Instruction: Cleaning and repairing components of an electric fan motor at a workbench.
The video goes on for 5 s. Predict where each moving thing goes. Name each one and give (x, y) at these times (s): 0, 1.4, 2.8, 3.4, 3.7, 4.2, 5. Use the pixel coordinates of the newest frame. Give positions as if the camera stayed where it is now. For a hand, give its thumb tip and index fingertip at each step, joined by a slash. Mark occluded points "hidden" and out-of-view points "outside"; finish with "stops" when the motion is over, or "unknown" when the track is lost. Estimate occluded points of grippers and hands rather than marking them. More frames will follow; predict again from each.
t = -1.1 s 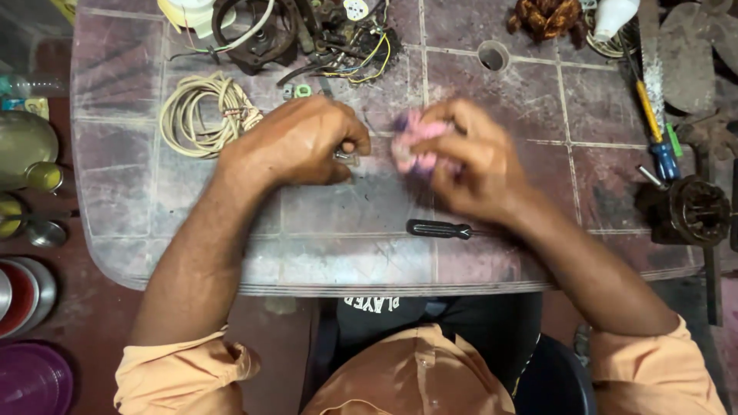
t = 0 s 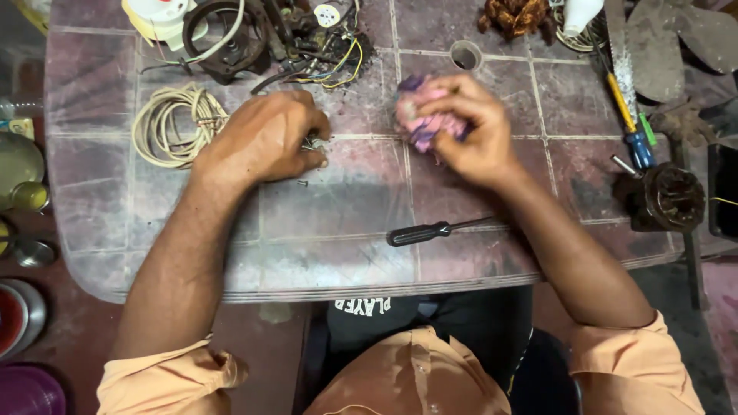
pink and purple rag: (427, 113) (480, 85) (461, 96) (382, 107) (438, 20) (429, 4) (450, 66)
bunch of small metal screws: (311, 144) hidden hidden hidden hidden hidden (325, 129)
left hand: (318, 159)/(321, 129) (405, 110)/(406, 74) (371, 11)/(370, 3) (402, 25)/outside outside outside (444, 88)/(462, 15)
right hand: (442, 124)/(423, 113) (507, 94)/(493, 58) (471, 103)/(470, 71) (396, 110)/(387, 99) (448, 18)/outside (438, 4)/outside (457, 57)/(455, 32)

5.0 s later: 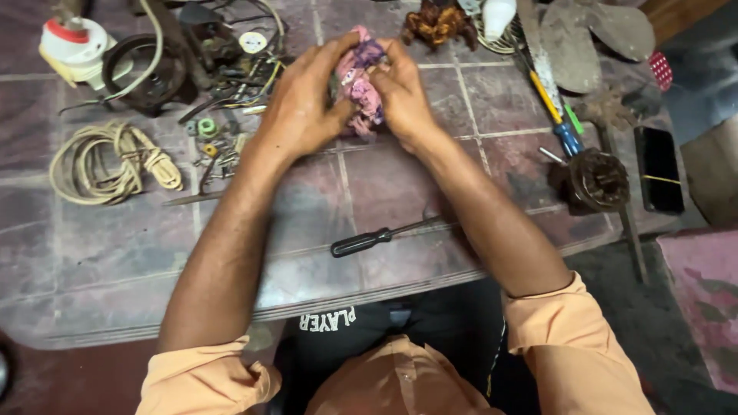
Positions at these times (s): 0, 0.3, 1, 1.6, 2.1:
pink and purple rag: (360, 81) (355, 86) (356, 117) (407, 77) (414, 84)
left hand: (353, 102)/(352, 34) (307, 79)/(308, 65) (332, 90)/(350, 55) (340, 58)/(333, 53) (412, 17)/(403, 48)
right hand: (371, 71)/(364, 49) (388, 75)/(384, 64) (378, 117)/(381, 69) (488, 74)/(485, 66) (443, 63)/(452, 55)

